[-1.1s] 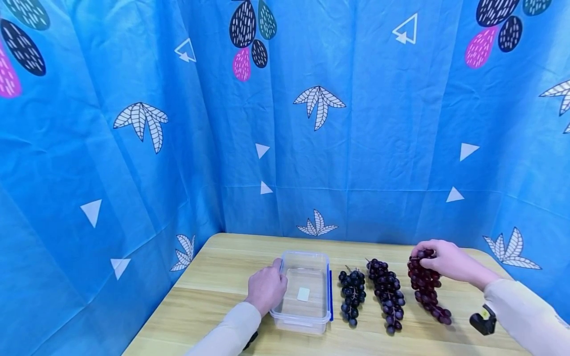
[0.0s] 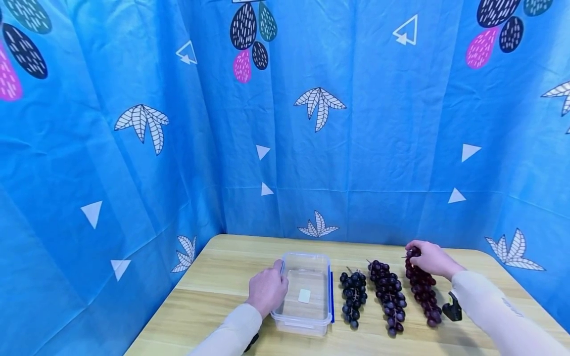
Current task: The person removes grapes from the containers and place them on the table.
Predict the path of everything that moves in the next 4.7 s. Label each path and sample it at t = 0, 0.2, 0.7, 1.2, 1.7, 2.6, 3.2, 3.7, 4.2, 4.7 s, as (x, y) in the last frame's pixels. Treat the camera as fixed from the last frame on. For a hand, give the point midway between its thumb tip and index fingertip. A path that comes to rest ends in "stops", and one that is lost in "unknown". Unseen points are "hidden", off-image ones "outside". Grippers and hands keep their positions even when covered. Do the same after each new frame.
bunch of red grapes: (422, 285) (421, 284) (418, 284) (418, 284) (420, 286) (426, 290) (427, 296) (421, 298) stops
right hand: (408, 256) (406, 256) (405, 256) (403, 261) (406, 264) (410, 271) (410, 277) (407, 277) stops

